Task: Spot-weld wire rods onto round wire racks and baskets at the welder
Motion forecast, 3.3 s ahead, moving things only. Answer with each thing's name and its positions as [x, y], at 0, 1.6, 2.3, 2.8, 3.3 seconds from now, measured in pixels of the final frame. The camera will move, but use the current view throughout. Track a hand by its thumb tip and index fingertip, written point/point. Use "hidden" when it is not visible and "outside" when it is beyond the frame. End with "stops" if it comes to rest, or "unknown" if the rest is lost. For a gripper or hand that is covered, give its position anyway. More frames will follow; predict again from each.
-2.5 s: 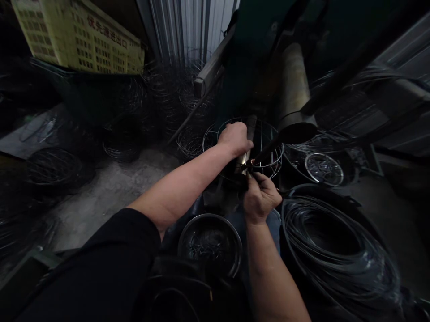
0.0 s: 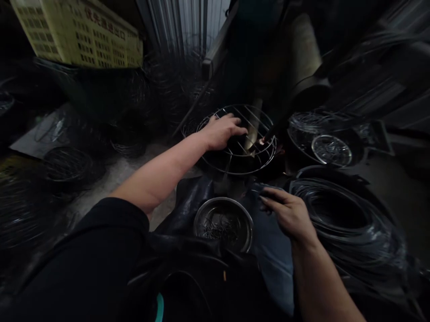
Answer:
round wire rack: [238, 139] [244, 126] [242, 128] [241, 131] [245, 130]
small bent wire piece: [259, 191] [258, 150] stops
left hand: [225, 139]/[247, 135] [233, 130]/[256, 125] [235, 127]/[255, 126] stops
right hand: [259, 197]/[258, 192] [258, 155]/[258, 155] [259, 151]/[259, 151] stops

